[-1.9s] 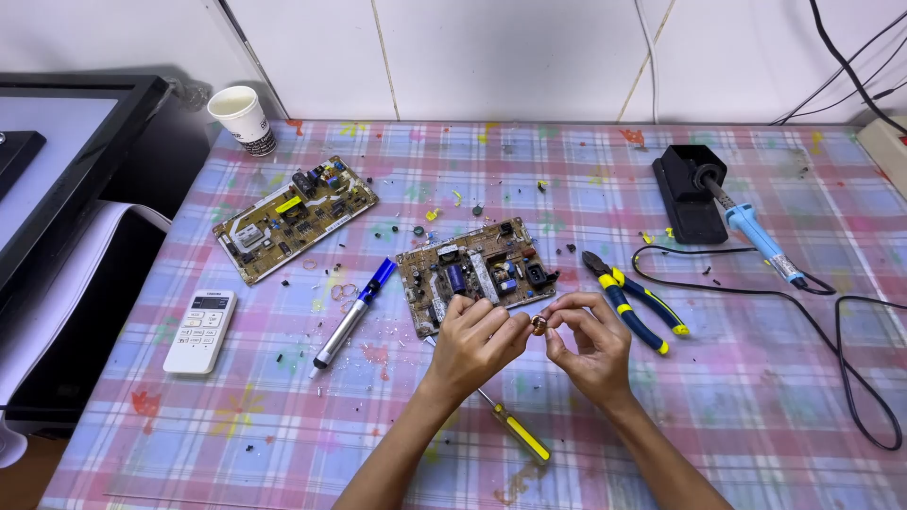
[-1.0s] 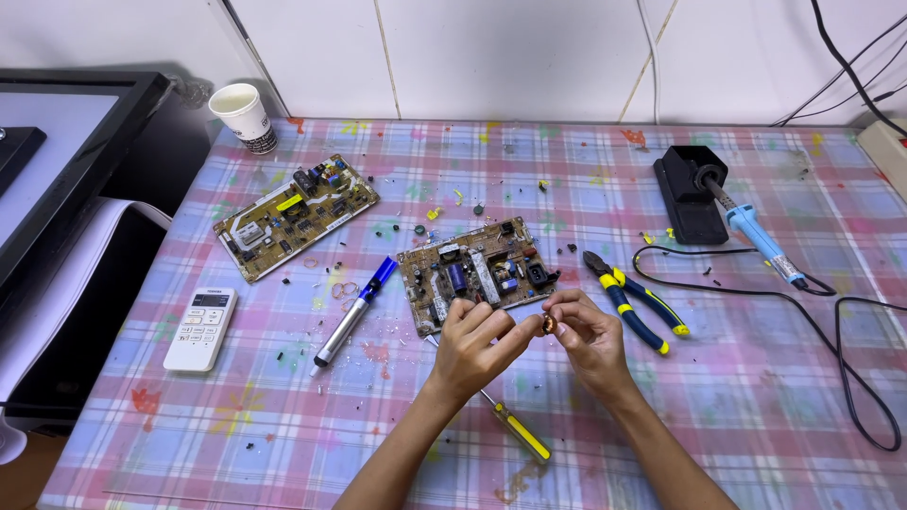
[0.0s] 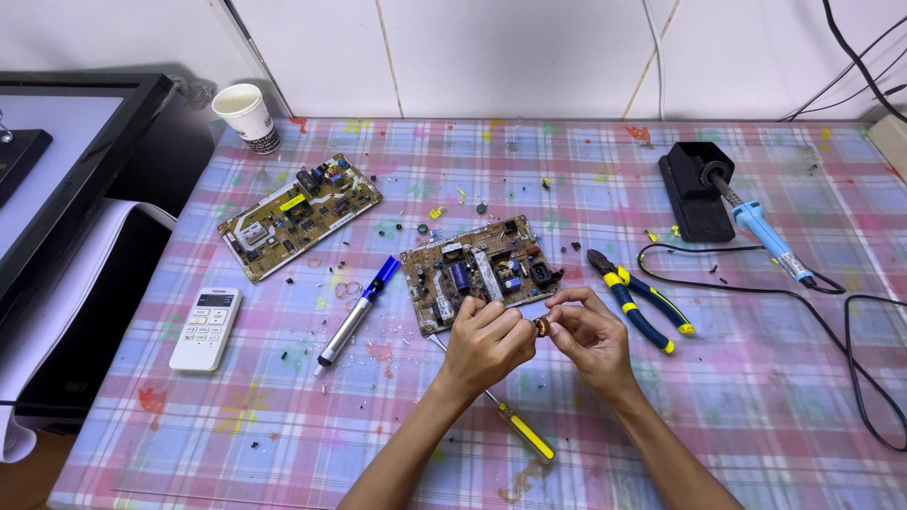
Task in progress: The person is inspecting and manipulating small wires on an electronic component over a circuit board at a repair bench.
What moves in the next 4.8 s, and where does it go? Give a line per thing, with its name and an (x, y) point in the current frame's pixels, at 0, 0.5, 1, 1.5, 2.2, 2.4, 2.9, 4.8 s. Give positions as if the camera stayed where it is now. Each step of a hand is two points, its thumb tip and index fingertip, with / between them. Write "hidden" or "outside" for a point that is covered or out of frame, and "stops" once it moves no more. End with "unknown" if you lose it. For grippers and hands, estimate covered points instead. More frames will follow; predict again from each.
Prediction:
small copper wire coil: (541, 326) (544, 319) (541, 319) (540, 320) (550, 312) (544, 316) (541, 316) (507, 300)
left hand: (532, 325)/(521, 336) (527, 317)/(521, 331) (527, 315)/(519, 333) (528, 317)/(520, 334) (534, 317)/(526, 327) (533, 317)/(531, 315) (530, 311)/(522, 317) (497, 300)/(492, 308)

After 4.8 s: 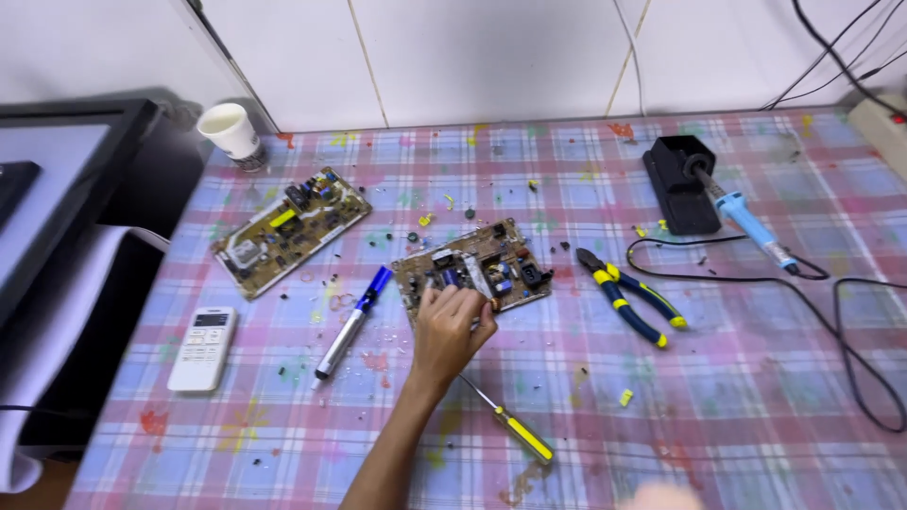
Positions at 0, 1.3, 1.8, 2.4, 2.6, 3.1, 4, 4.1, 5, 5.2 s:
small copper wire coil: (495, 305) hidden (519, 323) (521, 323) (522, 323) (524, 315) (528, 328) (526, 327) (511, 319) (489, 299)
left hand: (485, 304)/(480, 313) (522, 328)/(514, 336) (510, 318)/(501, 328) (514, 316)/(504, 321) (515, 316)/(508, 321) (516, 317)/(509, 325) (518, 323)/(506, 335) (521, 326)/(511, 337) (505, 314)/(495, 325) (482, 297)/(475, 311)

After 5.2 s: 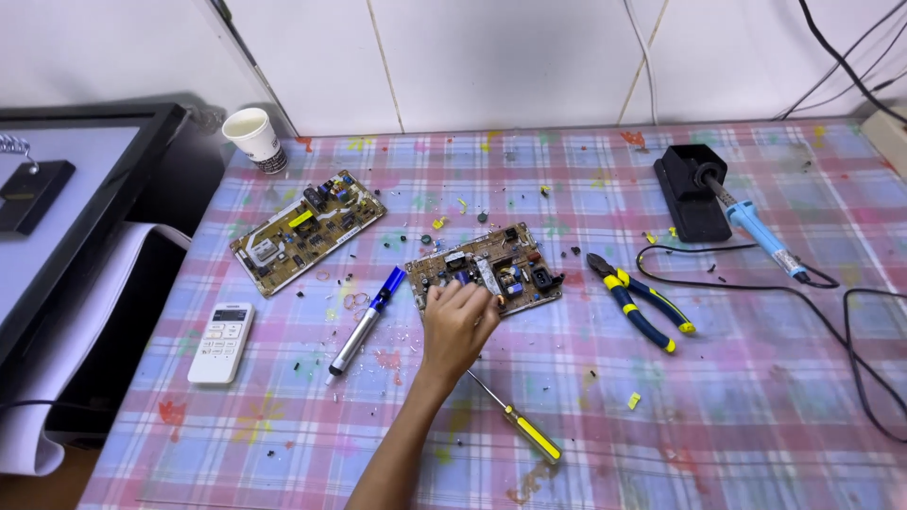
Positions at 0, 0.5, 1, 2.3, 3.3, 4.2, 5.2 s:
small copper wire coil: (500, 300) (493, 296) (499, 297) hidden (534, 320) (530, 323) hidden
left hand: (494, 299)/(486, 313) (488, 292)/(481, 310) (496, 297)/(486, 313) (529, 327)/(521, 335) (527, 320)/(527, 319) (521, 321)/(517, 328) (526, 326)/(522, 333)
right hand: (705, 347)/(698, 330) (663, 319)/(658, 307) (598, 316)/(595, 305) (537, 333)/(538, 320) (536, 331)/(539, 325) (529, 333)/(535, 325) (540, 333)/(540, 332)

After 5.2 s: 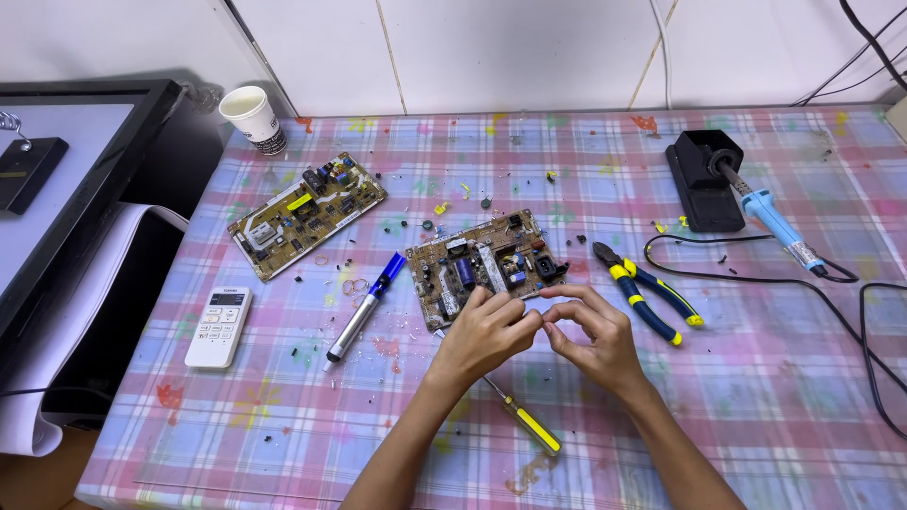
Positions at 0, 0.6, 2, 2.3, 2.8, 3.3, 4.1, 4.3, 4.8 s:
left hand: (531, 316)/(527, 322) (539, 323)/(531, 327) (536, 318)/(526, 323) (536, 315)/(526, 321) (536, 321)/(529, 327) (544, 329)/(538, 336) (536, 317)/(527, 325) stops

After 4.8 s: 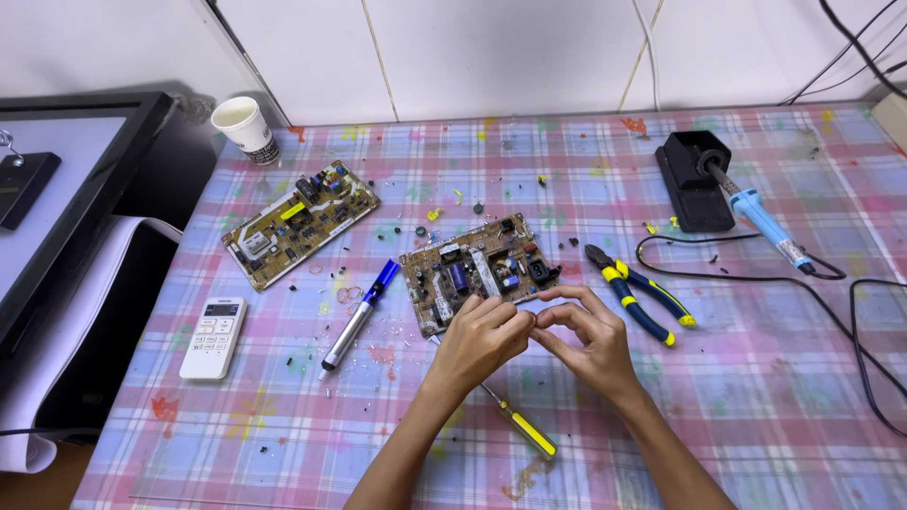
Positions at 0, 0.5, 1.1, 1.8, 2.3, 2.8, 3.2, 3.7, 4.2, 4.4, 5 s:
small copper wire coil: hidden hidden hidden hidden hidden (527, 311) (527, 312) (532, 307) (547, 311) stops
left hand: (528, 319)/(520, 327) (530, 327)/(526, 332) (527, 320)/(521, 327) (534, 330)/(529, 335) (530, 324)/(522, 330) (519, 304)/(525, 309) (517, 301)/(520, 310) (521, 300)/(524, 302) (537, 311)/(537, 305) (536, 310)/(537, 307) (530, 309)/(531, 305)
right hand: (533, 328)/(540, 327) (543, 331)/(545, 332) (539, 329)/(541, 326) (544, 335)/(544, 339) (544, 327)/(542, 327) (530, 324)/(529, 303) (534, 323)/(530, 303) (542, 316)/(541, 308) (555, 312)/(557, 311) (551, 314)/(554, 313) (555, 309)/(554, 306)

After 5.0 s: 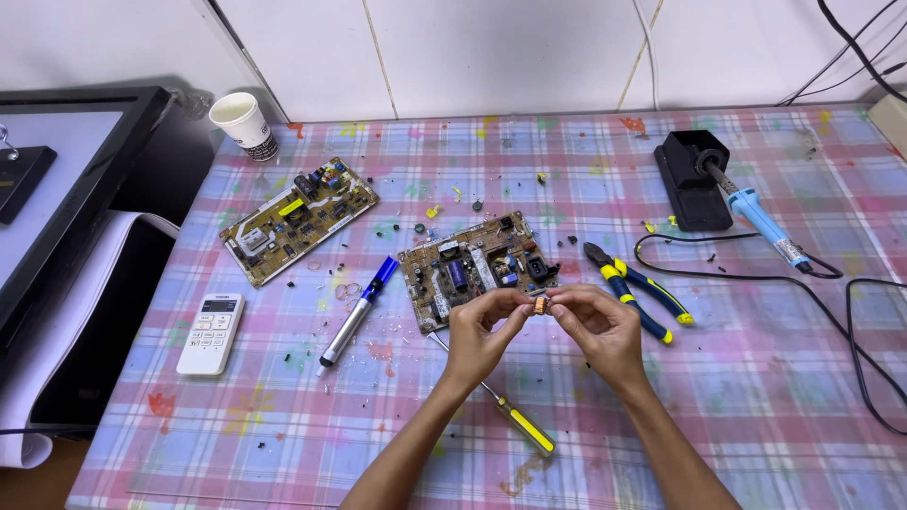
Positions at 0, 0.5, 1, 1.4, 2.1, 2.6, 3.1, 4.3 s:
right hand: (553, 307)/(552, 304) (551, 310)/(549, 300) (544, 312)/(544, 304) (545, 304)/(540, 296) (537, 317)/(535, 306) (540, 312)/(540, 307) stops

